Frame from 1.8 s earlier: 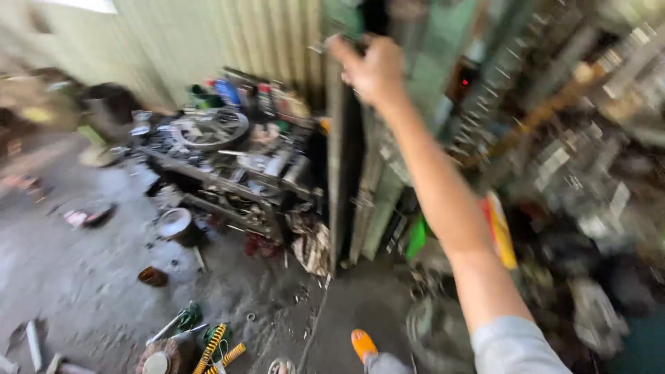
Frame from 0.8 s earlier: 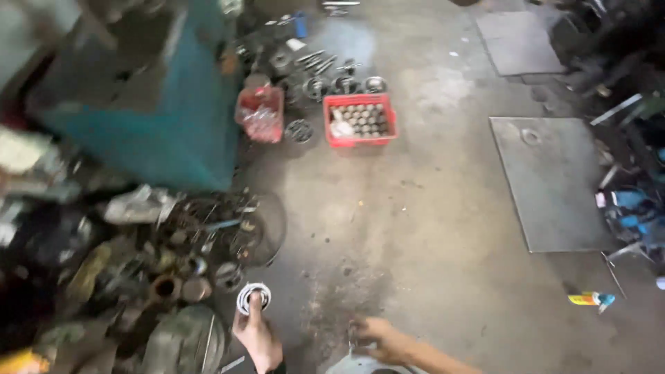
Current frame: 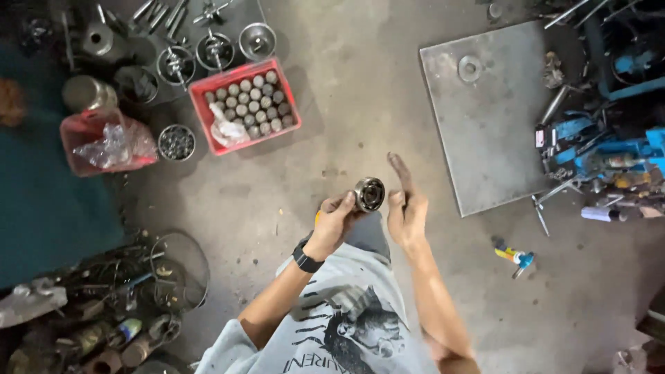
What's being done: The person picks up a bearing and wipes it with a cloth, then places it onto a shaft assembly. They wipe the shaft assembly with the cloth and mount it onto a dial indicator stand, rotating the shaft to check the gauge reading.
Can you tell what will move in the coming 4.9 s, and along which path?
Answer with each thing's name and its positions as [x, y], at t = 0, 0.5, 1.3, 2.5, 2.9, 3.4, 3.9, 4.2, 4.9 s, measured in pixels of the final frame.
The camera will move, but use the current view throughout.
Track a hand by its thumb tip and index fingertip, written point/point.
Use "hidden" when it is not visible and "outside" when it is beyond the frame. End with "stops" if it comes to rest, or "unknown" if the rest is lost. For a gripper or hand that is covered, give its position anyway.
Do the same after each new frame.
steel ball bearing: [369, 193] outside outside outside outside outside outside outside outside
left hand: [357, 192]/[365, 197] outside outside outside outside outside outside outside outside
right hand: [391, 195]/[390, 161] outside outside outside outside outside outside outside outside

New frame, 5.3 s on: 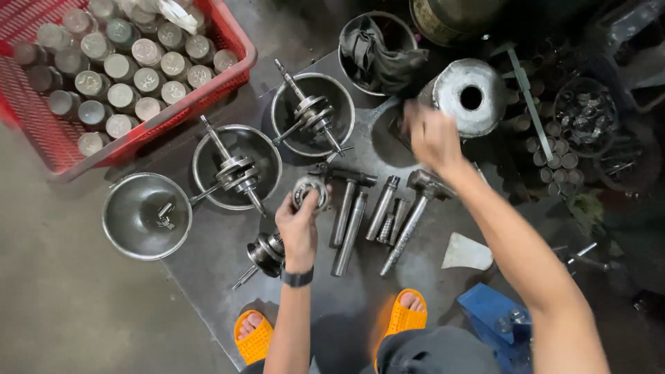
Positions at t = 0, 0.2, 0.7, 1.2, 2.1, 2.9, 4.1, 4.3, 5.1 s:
steel ball bearing: [311, 193] [312, 228] [325, 223] [323, 189] [393, 224] [377, 217] [417, 196] [454, 205] [612, 213]
dark red cloth: hidden hidden hidden hidden [393, 194] [399, 253] [380, 84] stops
left hand: [318, 189]/[314, 190] [313, 224]/[314, 219] [324, 231]/[325, 224] [313, 201]/[326, 187] [377, 231]/[388, 222] [370, 230]/[376, 211] [426, 209]/[417, 199] [454, 220]/[450, 211] [619, 215]/[603, 207]
right hand: [411, 115]/[404, 132] [413, 38]/[395, 27] [400, 33]/[397, 35] unknown

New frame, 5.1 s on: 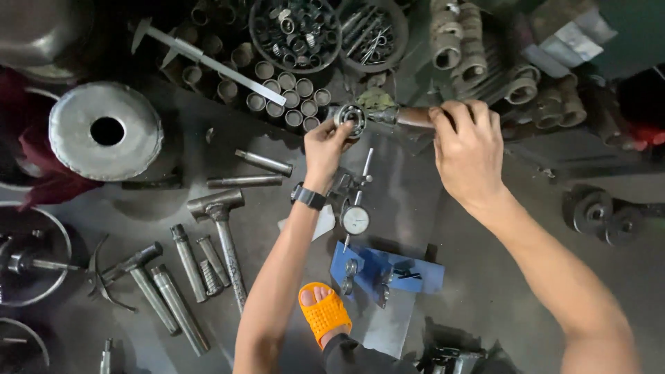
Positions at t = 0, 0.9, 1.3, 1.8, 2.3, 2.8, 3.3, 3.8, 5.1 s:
steel ball bearing: [350, 121] [353, 119] [316, 141] outside outside outside outside outside outside
steel crankshaft with connecting rod: [106, 359] [106, 359] [106, 359] [106, 359] [106, 359] outside outside outside outside
metal scraper with brown handle: [405, 116] [402, 121] [377, 112] hidden hidden hidden hidden hidden hidden
left hand: [351, 122]/[345, 118] [357, 120]/[349, 116] [329, 144]/[313, 137] outside outside outside outside outside outside
right hand: [438, 127]/[434, 113] [435, 137]/[430, 123] [365, 154]/[378, 121] [251, 264]/[224, 245] outside outside outside outside outside

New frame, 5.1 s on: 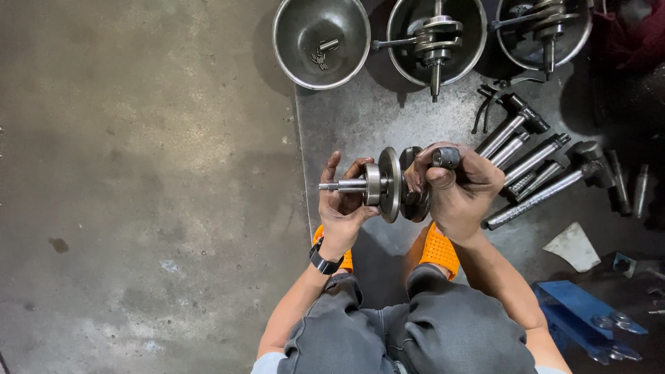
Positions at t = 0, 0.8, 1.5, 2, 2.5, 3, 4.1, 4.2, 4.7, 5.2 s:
steel ball bearing: [372, 184] [372, 186] [370, 189] [371, 188] [382, 184] [387, 127] [508, 131] [504, 109] [386, 171] [378, 154]
steel crankshaft with connecting rod: [401, 185] [402, 185] [400, 187] [400, 187] [407, 188] [402, 156] [502, 170] [496, 152] [383, 187] [370, 166]
left hand: [381, 212]/[335, 154] [381, 213]/[338, 155] [382, 216]/[343, 160] [382, 216]/[346, 161] [380, 211]/[354, 154] [348, 141]/[392, 121] [489, 222]/[501, 123] [449, 175]/[447, 82] [338, 156]/[371, 157] [358, 151]/[356, 157]
right hand: [426, 166]/[412, 160] [426, 163]/[415, 160] [428, 162]/[415, 158] [430, 160]/[413, 156] [471, 152]/[441, 153] [523, 95]/[541, 60] [574, 154]/[516, 115] [592, 132]/[528, 92] [473, 183]/[432, 160] [400, 187]/[394, 181]

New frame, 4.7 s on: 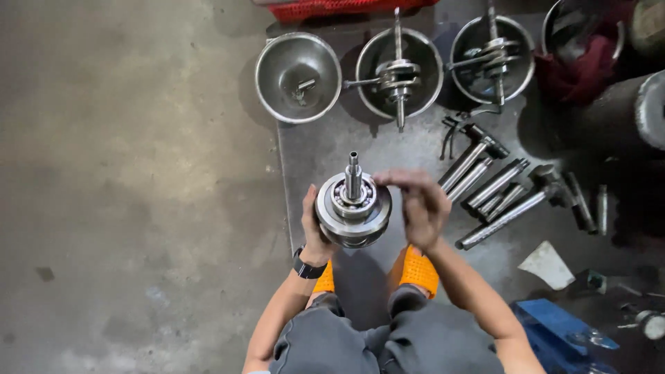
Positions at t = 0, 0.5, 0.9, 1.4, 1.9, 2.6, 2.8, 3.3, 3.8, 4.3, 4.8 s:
steel ball bearing: [354, 195] [352, 181] [359, 166] [364, 164] stops
steel crankshaft with connecting rod: [353, 211] [345, 192] [349, 172] stops
dark red cloth: [575, 71] [575, 71] [575, 71] [575, 71] [575, 71] [497, 153] [510, 179] [489, 173] [494, 193] [470, 235] [409, 172]
left hand: [311, 183]/[342, 183] [334, 179]/[333, 184] [351, 157]/[336, 161] [348, 151]/[338, 159] [304, 164]/[300, 154] [566, 140]/[549, 126] [564, 176]/[564, 164] [499, 158]/[503, 175] [515, 206]/[517, 199] [488, 251]/[502, 218] [486, 229]/[478, 164]
right hand: [412, 202]/[381, 183] [373, 211]/[368, 205] [382, 207]/[381, 201] [594, 86]/[620, 64] [596, 83]/[632, 42] [623, 178]/[617, 159] [578, 160]/[585, 129] [505, 205]/[515, 189] [530, 177]/[514, 191] [485, 216]/[488, 239] [478, 162]/[447, 165]

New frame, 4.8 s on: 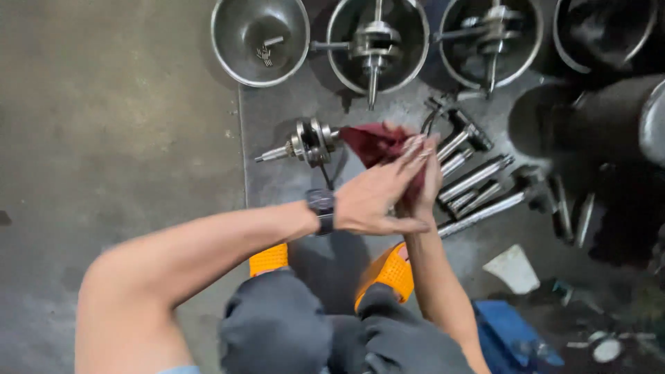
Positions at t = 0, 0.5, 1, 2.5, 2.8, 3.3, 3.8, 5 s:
dark red cloth: [382, 151] [345, 161] [343, 161] [351, 134] [331, 146] [350, 166] [351, 151] [381, 179]
left hand: [427, 230]/[432, 155] [303, 148]/[292, 138] [315, 160]/[297, 134] [317, 170]/[299, 137] [318, 169]/[299, 137] [319, 174]/[299, 140] [318, 171]/[299, 137] [321, 171]/[297, 148]
right hand: [437, 152]/[405, 151] [346, 148]/[340, 152] [325, 148]/[338, 137] [339, 152]/[333, 128] [332, 136]/[321, 125] [342, 152]/[333, 128] [325, 169]/[329, 158] [368, 173]/[379, 163]

